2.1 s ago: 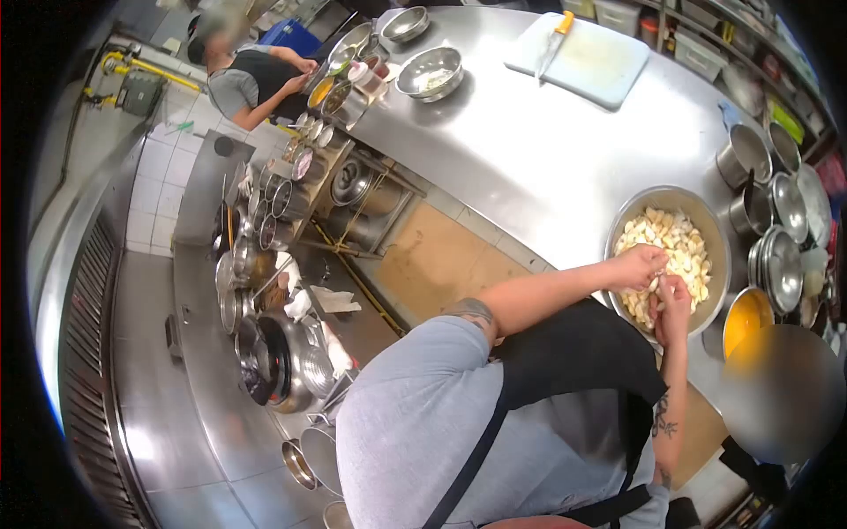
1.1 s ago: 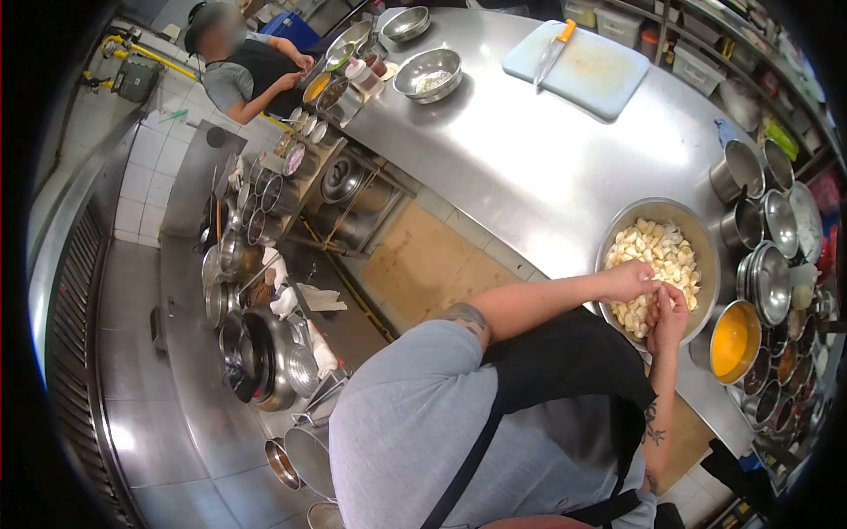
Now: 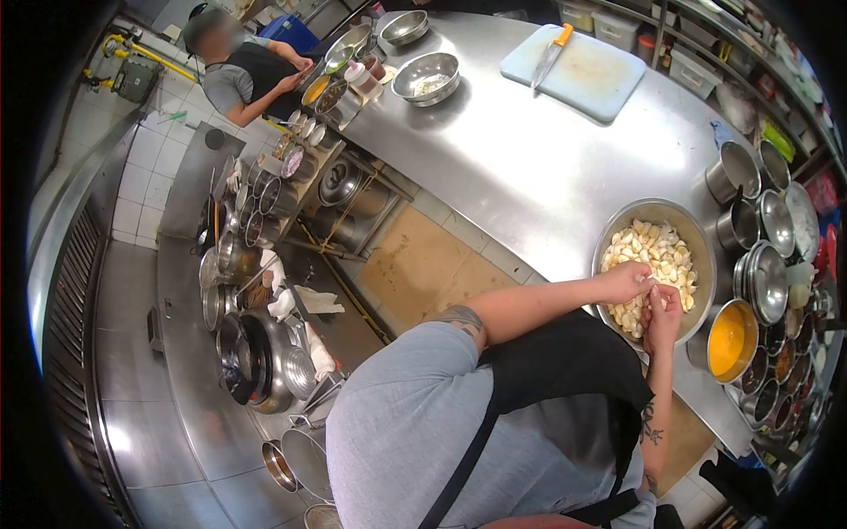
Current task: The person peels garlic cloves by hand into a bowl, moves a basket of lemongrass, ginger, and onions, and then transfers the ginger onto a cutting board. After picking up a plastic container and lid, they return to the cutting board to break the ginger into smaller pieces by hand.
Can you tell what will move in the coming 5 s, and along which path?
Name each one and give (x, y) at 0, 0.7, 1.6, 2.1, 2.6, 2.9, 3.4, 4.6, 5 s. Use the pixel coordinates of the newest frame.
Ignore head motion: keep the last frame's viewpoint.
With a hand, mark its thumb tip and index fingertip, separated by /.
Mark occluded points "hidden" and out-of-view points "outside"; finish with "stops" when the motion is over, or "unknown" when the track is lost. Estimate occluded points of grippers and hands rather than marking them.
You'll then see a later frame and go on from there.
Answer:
bits of garlic skin and stem: (652, 282) (651, 279) (649, 280) (649, 280) (652, 283) (653, 283) (647, 279) (615, 293) (655, 410)
left hand: (653, 284)/(647, 286) (651, 286)/(647, 283) (647, 286)/(645, 283) (654, 286)/(648, 289) (655, 274)/(647, 288) (655, 275)/(647, 287) (656, 276)/(648, 287) (636, 277)/(630, 288) (672, 400)/(662, 405)
right hand: (656, 287)/(656, 290) (661, 287)/(659, 289) (659, 289)/(653, 290) (661, 288)/(656, 288) (657, 293)/(657, 293) (663, 289)/(660, 286) (681, 287)/(664, 304) (653, 320)/(651, 315) (683, 414)/(678, 410)

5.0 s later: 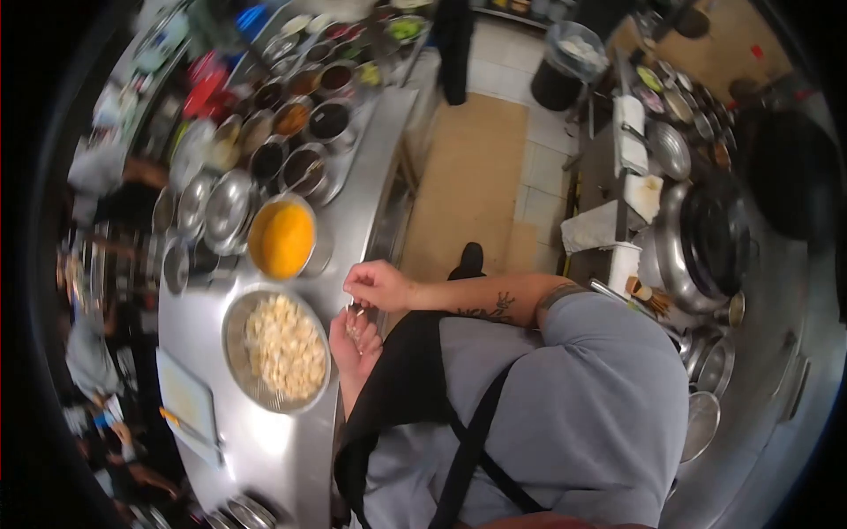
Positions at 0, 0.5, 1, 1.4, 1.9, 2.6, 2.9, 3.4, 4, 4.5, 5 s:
bits of garlic skin and stem: (357, 324) (472, 171) (502, 82) (503, 65) (559, 34) hidden hidden hidden hidden hidden hidden
left hand: (341, 309)/(348, 323) (468, 154)/(470, 165) (504, 73)/(503, 78) (505, 59)/(505, 61) (558, 29)/(561, 31) (584, 40)/(585, 42) (577, 43)/(580, 46) (589, 82)/(587, 84) (560, 123)/(561, 123) (545, 208)/(546, 210) (495, 292)/(500, 288)
right hand: (346, 288)/(348, 292) (496, 151)/(492, 158) (530, 98)/(528, 104) (544, 73)/(541, 78) (597, 45)/(593, 48) (640, 78)/(638, 77) (631, 72)/(628, 73) (596, 76)/(586, 78) (525, 119)/(522, 125) (481, 178)/(478, 182) (414, 245)/(413, 246)

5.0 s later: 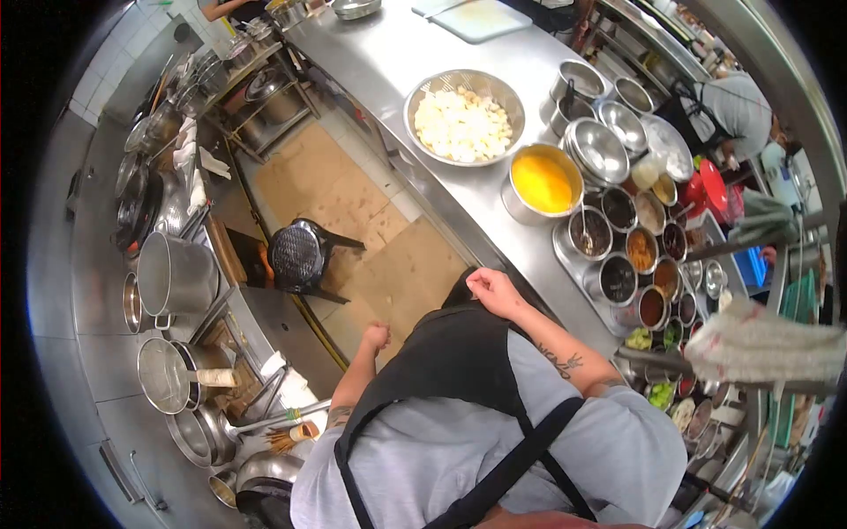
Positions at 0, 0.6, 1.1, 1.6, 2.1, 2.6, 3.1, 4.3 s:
left hand: (390, 324)/(391, 329) (433, 146)/(433, 121) (440, 142)/(460, 104) (430, 121)/(459, 94) (432, 118)/(460, 93) (437, 114)/(460, 92) (450, 109)/(463, 99) (451, 110)/(462, 97)
right hand: (470, 284)/(470, 283) (459, 158)/(462, 119) (459, 148)/(465, 121) (446, 128)/(459, 112) (449, 124)/(463, 111) stops

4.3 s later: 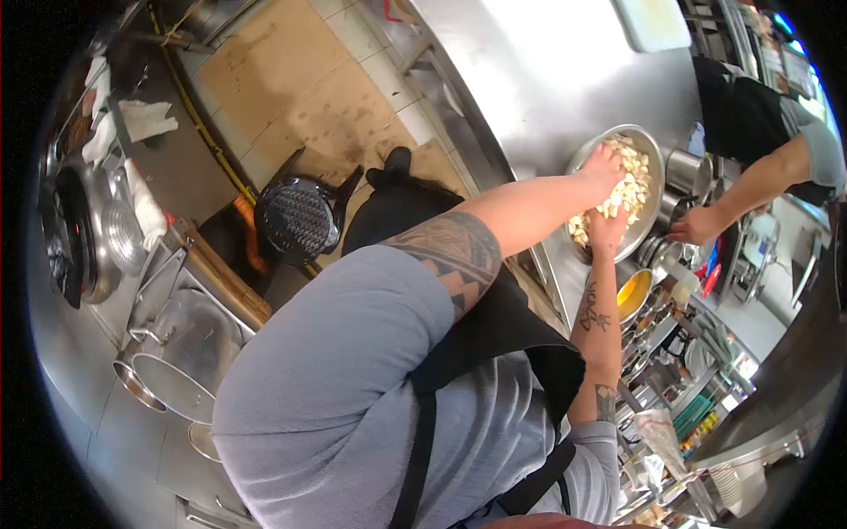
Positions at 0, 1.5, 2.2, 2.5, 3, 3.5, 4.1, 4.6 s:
left hand: (603, 189)/(618, 173) (602, 202)/(622, 180) (620, 188)/(596, 181) (603, 194)/(597, 180) (604, 201)/(601, 182) stops
right hand: (590, 205)/(610, 192) (595, 207)/(616, 192) (596, 214)/(618, 199) (599, 213)/(618, 197) (597, 217)/(616, 198) (619, 239)/(620, 233) (613, 236)/(608, 230) (613, 238)/(610, 233)

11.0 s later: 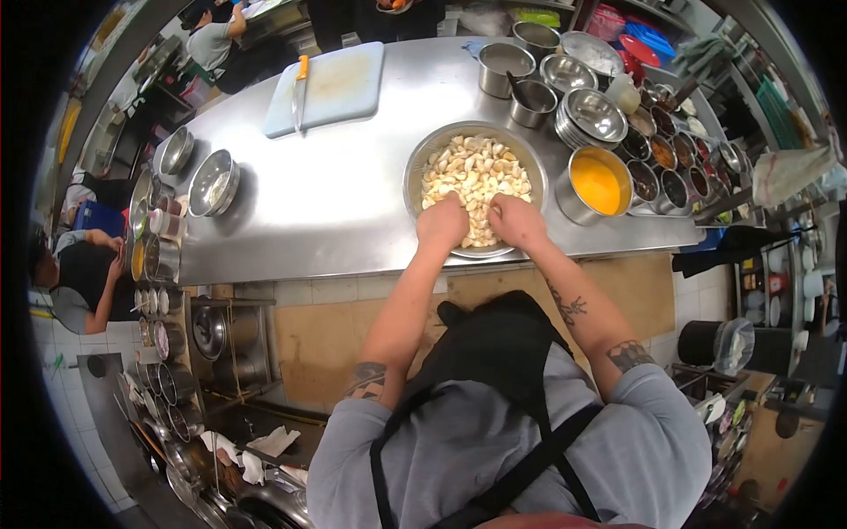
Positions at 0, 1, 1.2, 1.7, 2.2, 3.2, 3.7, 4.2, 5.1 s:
left hand: (462, 211)/(453, 207) (472, 216)/(458, 206) (474, 209)/(461, 202) (597, 207)/(590, 209) (563, 113)/(548, 111) (671, 290)/(668, 288) (737, 280)/(732, 277) (733, 264)/(728, 261) (757, 221)/(752, 221)
right hand: (494, 211)/(498, 210) (565, 264)/(565, 261) (589, 317)/(589, 318) (610, 356)/(609, 359) (631, 353)/(627, 356) (715, 319)/(711, 319) (729, 360)/(726, 360) (753, 330)/(751, 332) (778, 232)/(775, 233)

